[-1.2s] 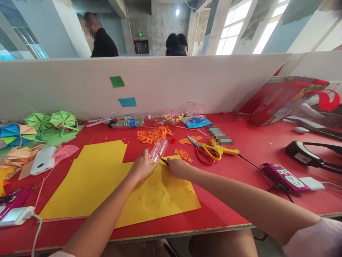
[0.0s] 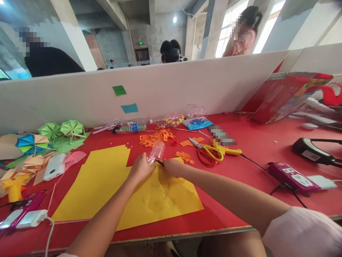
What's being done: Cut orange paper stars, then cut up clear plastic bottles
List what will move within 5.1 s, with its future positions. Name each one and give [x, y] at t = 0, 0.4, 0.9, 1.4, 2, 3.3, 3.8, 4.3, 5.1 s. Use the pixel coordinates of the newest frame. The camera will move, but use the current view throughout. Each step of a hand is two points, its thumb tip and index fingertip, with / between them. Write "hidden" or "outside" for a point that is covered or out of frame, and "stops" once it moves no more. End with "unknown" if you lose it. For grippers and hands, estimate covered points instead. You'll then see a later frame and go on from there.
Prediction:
clear plastic bottle, neck half: [152, 158] [148, 158] [139, 160] [147, 170] [130, 165] [147, 155] [147, 154] [128, 149] [170, 157]
clear plastic bottle, bottom half: [159, 148] [154, 147] [151, 149] [156, 154] [166, 124] [166, 124] [167, 125] [147, 143] [168, 152]
yellow utility knife: [161, 163] [159, 163] [157, 159] [160, 171] [161, 168] [155, 141] [156, 148] stops
left hand: [154, 164]/[147, 154] [152, 165]/[149, 156] [148, 159]/[143, 151] [151, 175]/[146, 166] [135, 158]/[134, 154] [144, 149]/[140, 147] [145, 149]/[142, 146] [118, 142]/[124, 144] [159, 163]/[156, 152]
right hand: [163, 173]/[164, 170] [162, 171]/[163, 167] [158, 166]/[159, 162] [162, 179]/[163, 174] [161, 175]/[162, 172] [156, 141]/[157, 138] [169, 128]/[170, 125] [158, 140]/[154, 139] [168, 162]/[166, 149]

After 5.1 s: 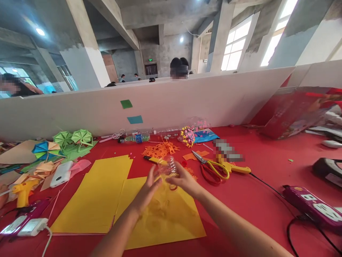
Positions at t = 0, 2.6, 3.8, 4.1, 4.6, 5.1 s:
clear plastic bottle, neck half: [170, 173] [195, 165] [199, 166] stops
wet yellow paper sheet: [161, 213] [122, 245] [157, 223] [162, 238] [159, 244] [147, 178]
left hand: [159, 179]/[157, 166] [110, 207]/[110, 209] [168, 189]/[168, 178] [177, 238]/[177, 227] outside/[165, 229] [147, 176]/[147, 173]
right hand: [167, 178]/[167, 164] [192, 165]/[192, 158] [195, 166]/[196, 159] stops

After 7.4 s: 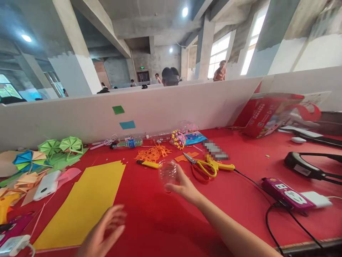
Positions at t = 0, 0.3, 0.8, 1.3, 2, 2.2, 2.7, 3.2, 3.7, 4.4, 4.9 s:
clear plastic bottle, neck half: [168, 174] [165, 174] [145, 168] [152, 169] [151, 172] [153, 171] [151, 170] [151, 170] [151, 169] [149, 171] [149, 171]
red and yellow scissors: [200, 167] [200, 167] [196, 164] [198, 157] [178, 161] [177, 165] [173, 171] [174, 173] stops
left hand: [118, 227]/[120, 210] [170, 182]/[163, 164] [149, 169]/[142, 160] [157, 173]/[149, 162] [151, 169]/[149, 163] [156, 174]/[149, 163] [153, 175]/[146, 160] [151, 176]/[146, 160] [151, 177]/[147, 160] [140, 168]/[147, 163] [138, 165]/[147, 166]
right hand: [166, 186]/[167, 164] [164, 180]/[163, 166] [195, 167]/[196, 163] [197, 165]/[197, 162] [177, 166]/[183, 173] [174, 175]/[184, 175] [172, 181]/[182, 182] [175, 181]/[183, 184] [176, 182]/[185, 184] [173, 182]/[183, 186] [173, 183]/[183, 188]

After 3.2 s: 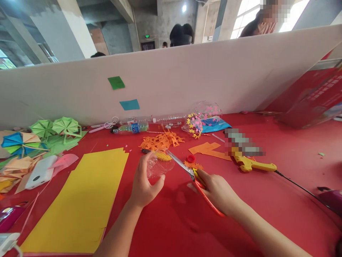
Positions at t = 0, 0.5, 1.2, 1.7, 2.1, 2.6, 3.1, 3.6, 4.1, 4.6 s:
clear plastic bottle, neck half: [160, 166] [160, 165] [158, 167] [157, 168] [158, 172] [155, 172] [156, 175] [153, 179] [152, 182] [156, 170]
left hand: [160, 173]/[153, 153] [160, 175]/[154, 153] [146, 164]/[155, 156] [142, 161]/[155, 160] [148, 161]/[159, 164] [143, 159]/[159, 163] [146, 160]/[163, 169] [149, 161]/[162, 175] [150, 163]/[163, 180] [152, 169]/[157, 158]
right hand: [190, 181]/[203, 186] [193, 181]/[206, 187] [188, 182]/[202, 188] [189, 183]/[202, 190] [188, 184]/[200, 190] [187, 184]/[201, 191] [188, 186]/[199, 191] [189, 186]/[200, 189] [190, 189]/[199, 190] [190, 184]/[202, 191]

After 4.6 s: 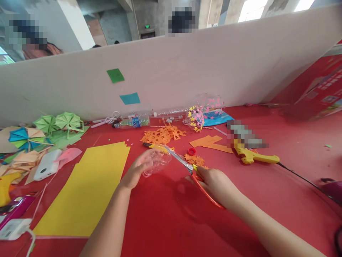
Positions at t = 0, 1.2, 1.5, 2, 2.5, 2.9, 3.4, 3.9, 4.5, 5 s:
clear plastic bottle, neck half: [156, 162] [156, 166] [153, 167] [153, 170] [154, 175] [153, 177] [159, 158] [157, 164] [156, 164] [156, 169]
left hand: [152, 161]/[157, 150] [147, 153]/[160, 158] [145, 151]/[160, 159] [148, 153]/[161, 163] [153, 156]/[165, 173] [152, 156]/[164, 176] [150, 155]/[156, 151] [146, 160]/[154, 155] [144, 158]/[154, 156] [151, 159]/[162, 161]

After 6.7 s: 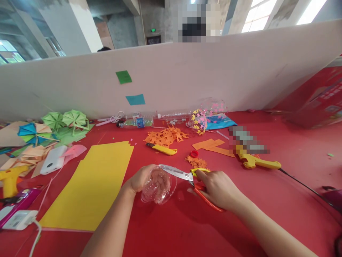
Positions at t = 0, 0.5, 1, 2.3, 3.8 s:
clear plastic bottle, neck half: [156, 186] [154, 183] [160, 161] [160, 167] [161, 156]
left hand: [161, 164]/[168, 189] [159, 161]/[167, 184] [149, 150]/[158, 156] [153, 151]/[163, 166] [152, 148]/[167, 154]
right hand: [190, 185]/[199, 183] [190, 185]/[201, 186] [193, 177]/[204, 184] [191, 176]/[202, 182] [188, 185]/[204, 187]

